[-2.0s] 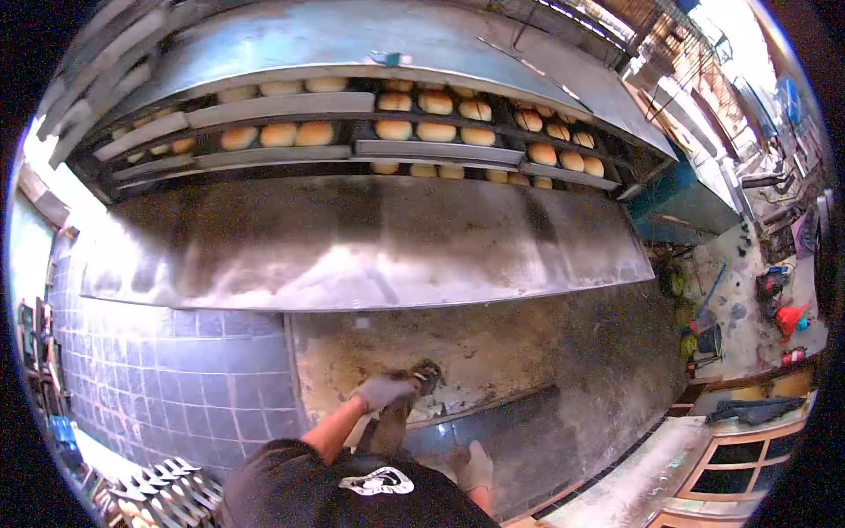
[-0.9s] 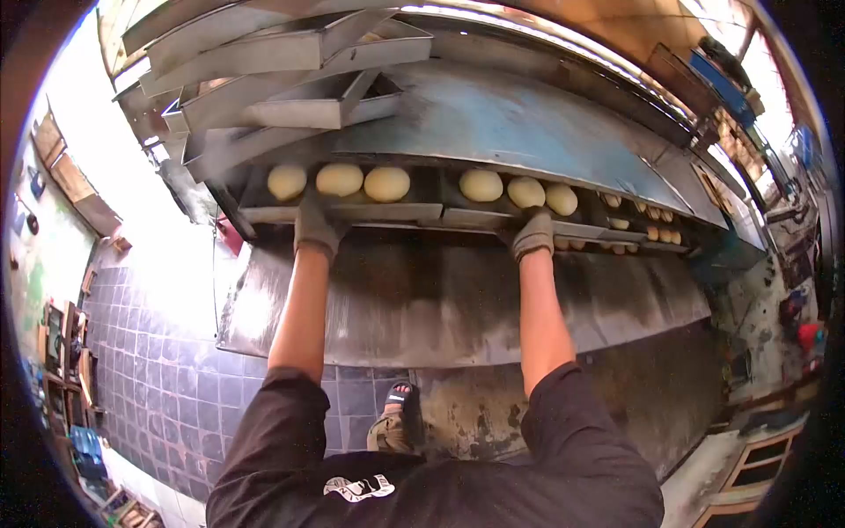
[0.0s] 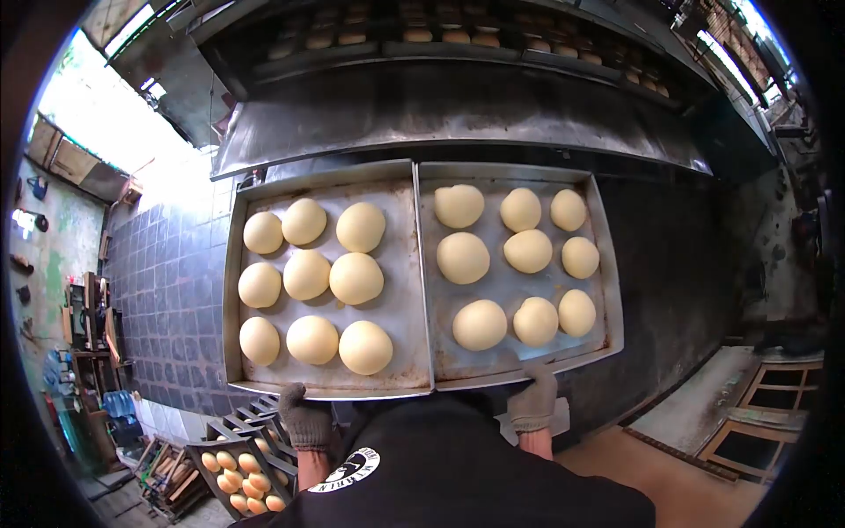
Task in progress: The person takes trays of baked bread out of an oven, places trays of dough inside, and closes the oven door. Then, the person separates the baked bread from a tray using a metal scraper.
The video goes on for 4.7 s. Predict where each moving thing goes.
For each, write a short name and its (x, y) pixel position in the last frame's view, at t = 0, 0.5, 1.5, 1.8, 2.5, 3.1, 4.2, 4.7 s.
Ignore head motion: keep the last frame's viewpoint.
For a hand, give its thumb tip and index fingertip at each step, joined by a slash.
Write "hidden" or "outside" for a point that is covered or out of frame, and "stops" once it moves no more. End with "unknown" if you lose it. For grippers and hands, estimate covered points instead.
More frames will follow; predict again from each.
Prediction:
metal tray of dough balls: (327, 280) (333, 210) hidden hidden hidden hidden hidden hidden
metal tray of dough balls: (515, 271) (491, 203) hidden hidden hidden hidden hidden hidden
metal tray of dough balls: hidden hidden hidden hidden hidden (376, 523) (472, 489) (515, 497)
left hand: (302, 393)/(300, 390) (303, 265)/(306, 261) (371, 235)/(365, 237) (368, 230)/(362, 233) (404, 293)/(402, 292) (468, 481)/(475, 477) (440, 450)/(438, 449) (410, 498)/(420, 493)
right hand: (532, 368)/(528, 366) (485, 254)/(482, 248) (459, 178)/(458, 179) (454, 177)/(455, 178) (453, 330)/(459, 334) (360, 500)/(355, 495) outside outside

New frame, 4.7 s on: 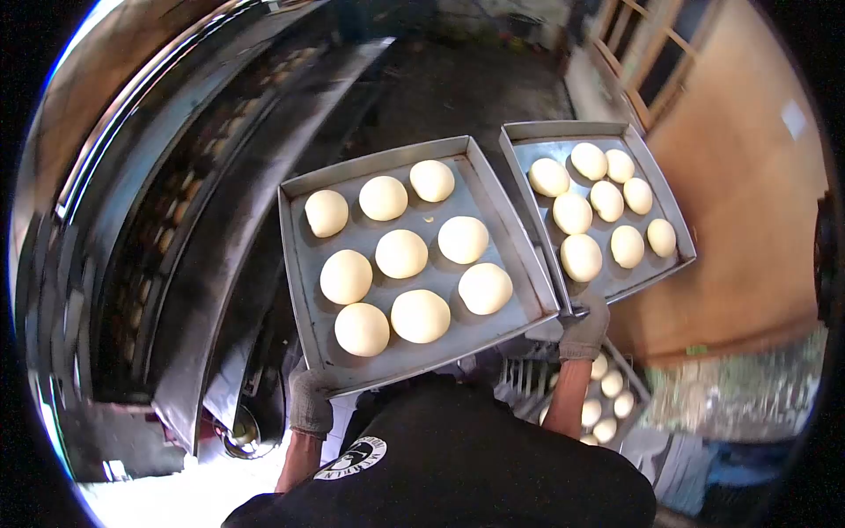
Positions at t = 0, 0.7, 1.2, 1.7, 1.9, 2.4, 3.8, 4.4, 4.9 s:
metal tray of dough balls: (597, 211) (614, 216) (616, 206) (594, 164) (568, 141) hidden hidden hidden hidden
metal tray of dough balls: (407, 261) (459, 350) (467, 338) (468, 288) (437, 260) (690, 526) stops
metal tray of dough balls: (597, 400) (597, 400) (597, 400) (597, 400) (597, 400) (597, 400) (597, 400) outside outside
left hand: (328, 373)/(331, 362) (422, 500)/(426, 492) (430, 486)/(436, 480) (418, 417)/(422, 406) (372, 366)/(366, 354) (329, 307)/(312, 310) outside outside outside
right hand: (590, 297)/(589, 301) (641, 329)/(639, 335) (640, 316)/(637, 319) (605, 223)/(598, 225) (561, 180)/(560, 177) (567, 184)/(562, 174) outside outside outside

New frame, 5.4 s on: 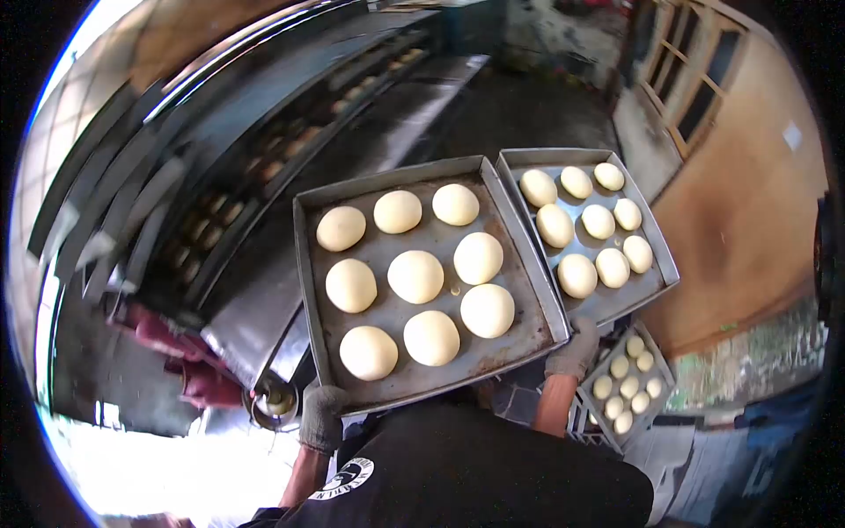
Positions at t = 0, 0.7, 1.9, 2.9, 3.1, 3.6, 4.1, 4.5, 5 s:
metal tray of dough balls: (420, 280) (464, 338) (443, 204) (380, 217) (380, 217) (380, 217) hidden hidden hidden
metal tray of dough balls: (588, 231) (563, 183) (464, 136) (481, 125) (481, 125) (481, 125) hidden hidden hidden
large blue oven door with steel lining: (310, 178) (310, 178) (310, 178) (310, 178) (575, 184) (603, 145) (563, 102) (549, 109) (533, 117)
small metal door latch: (262, 81) (262, 81) (262, 81) (262, 81) (262, 81) (262, 81) (262, 81) (541, 71) (535, 74)
left hand: (338, 399)/(343, 401) (438, 484)/(441, 474) (410, 259)/(378, 262) (541, 257)/(515, 245) (596, 250)/(591, 227) (593, 196)/(584, 183) (522, 106)/(514, 87) unknown
right hand: (581, 318)/(575, 320) (604, 268)/(597, 274) (479, 142)/(491, 142) (627, 267)/(621, 268) (645, 241)/(641, 240) (662, 220)/(659, 218) (604, 142)/(598, 141) (566, 74)/(553, 60) (553, 137)/(549, 143)

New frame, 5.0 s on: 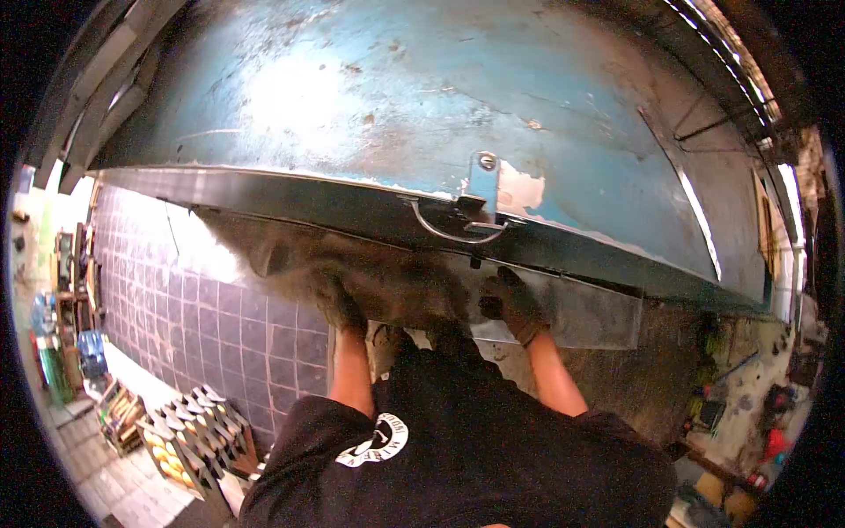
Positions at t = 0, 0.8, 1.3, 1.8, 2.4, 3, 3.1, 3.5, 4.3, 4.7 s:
narrow blue oven door: (429, 290) (418, 280) (426, 260) stops
left hand: (336, 273)/(321, 268) (400, 295)/(396, 288) (403, 246)/(407, 228) (366, 309)/(364, 295) (370, 366)/(369, 363) (363, 344)/(365, 337) (350, 370)/(355, 362) (305, 389)/(306, 384) (366, 432)/(367, 426) (374, 455)/(369, 449)
right hand: (486, 286)/(480, 283) (457, 304)/(448, 283) (469, 294)/(462, 285) (491, 314)/(488, 293) (504, 338)/(505, 329) (440, 380)/(445, 374) (438, 399)/(443, 394) (431, 439)/(436, 437) (417, 514)/(411, 515) outside

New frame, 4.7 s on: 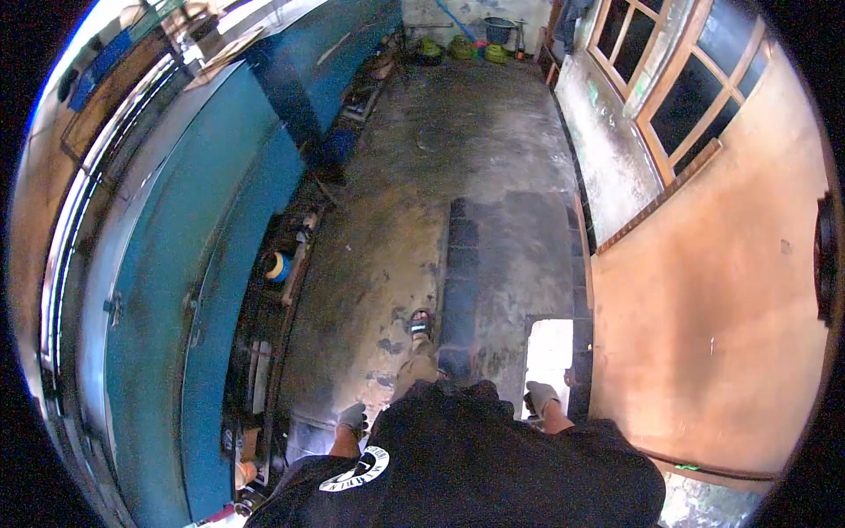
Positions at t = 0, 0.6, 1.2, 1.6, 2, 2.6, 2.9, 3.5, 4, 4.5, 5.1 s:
left hand: (364, 404)/(366, 408) (406, 302)/(408, 299) (423, 257)/(421, 259) (430, 223)/(430, 224) (498, 178)/(498, 179) (545, 222)/(544, 218) (491, 286)/(496, 287) (499, 354)/(505, 355) (514, 461)/(516, 455) outside outside
right hand: (528, 384)/(525, 395) (517, 283)/(519, 302) (509, 347)/(507, 359) (563, 237)/(557, 245) (579, 192)/(575, 205) (345, 275)/(345, 278) (399, 267)/(401, 267) (341, 407)/(345, 402) (386, 439)/(384, 430) (361, 512)/(363, 504) outside

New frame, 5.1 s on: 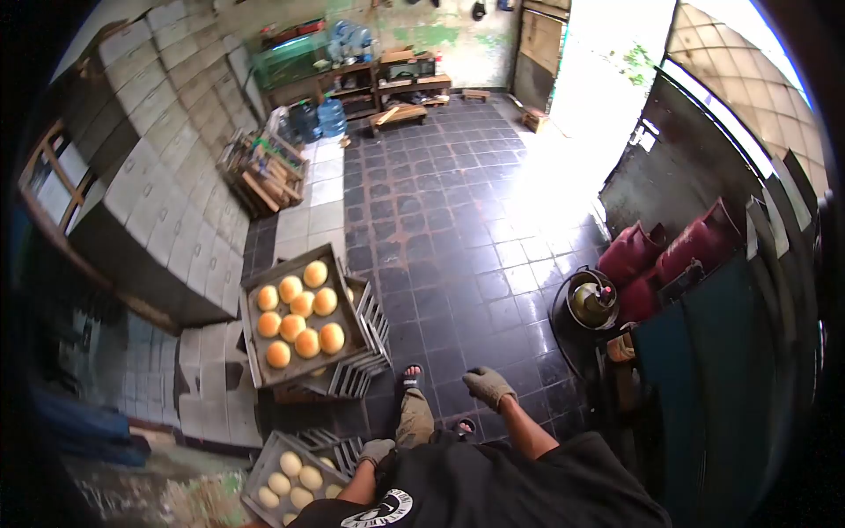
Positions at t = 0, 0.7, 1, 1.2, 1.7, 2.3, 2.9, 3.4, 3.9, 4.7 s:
metal tray of ten golden buns: (300, 317) (300, 317) (300, 317) (300, 317) (299, 307) (272, 299) (285, 307) (299, 312) stops
metal tray of golden buns: hidden hidden (352, 297) (352, 297) (352, 297) (316, 298) (342, 274) (342, 274) (342, 274) hidden
left hand: (394, 447)/(391, 446) (393, 334)/(395, 337) (381, 327)/(385, 334) (361, 320)/(373, 327) (351, 330)/(356, 326) (292, 320)/(305, 314) (341, 339)/(337, 339) (371, 356)/(369, 362) (372, 347)/(367, 353) (424, 396)/(430, 382)
right hand: (467, 376)/(467, 376) (486, 410)/(490, 411) (503, 347)/(507, 351) (533, 301)/(537, 301) (390, 258)/(394, 263) (360, 283)/(360, 285) (380, 279)/(383, 288) (466, 286)/(468, 289) (444, 314)/(450, 317) (551, 500)/(545, 503)

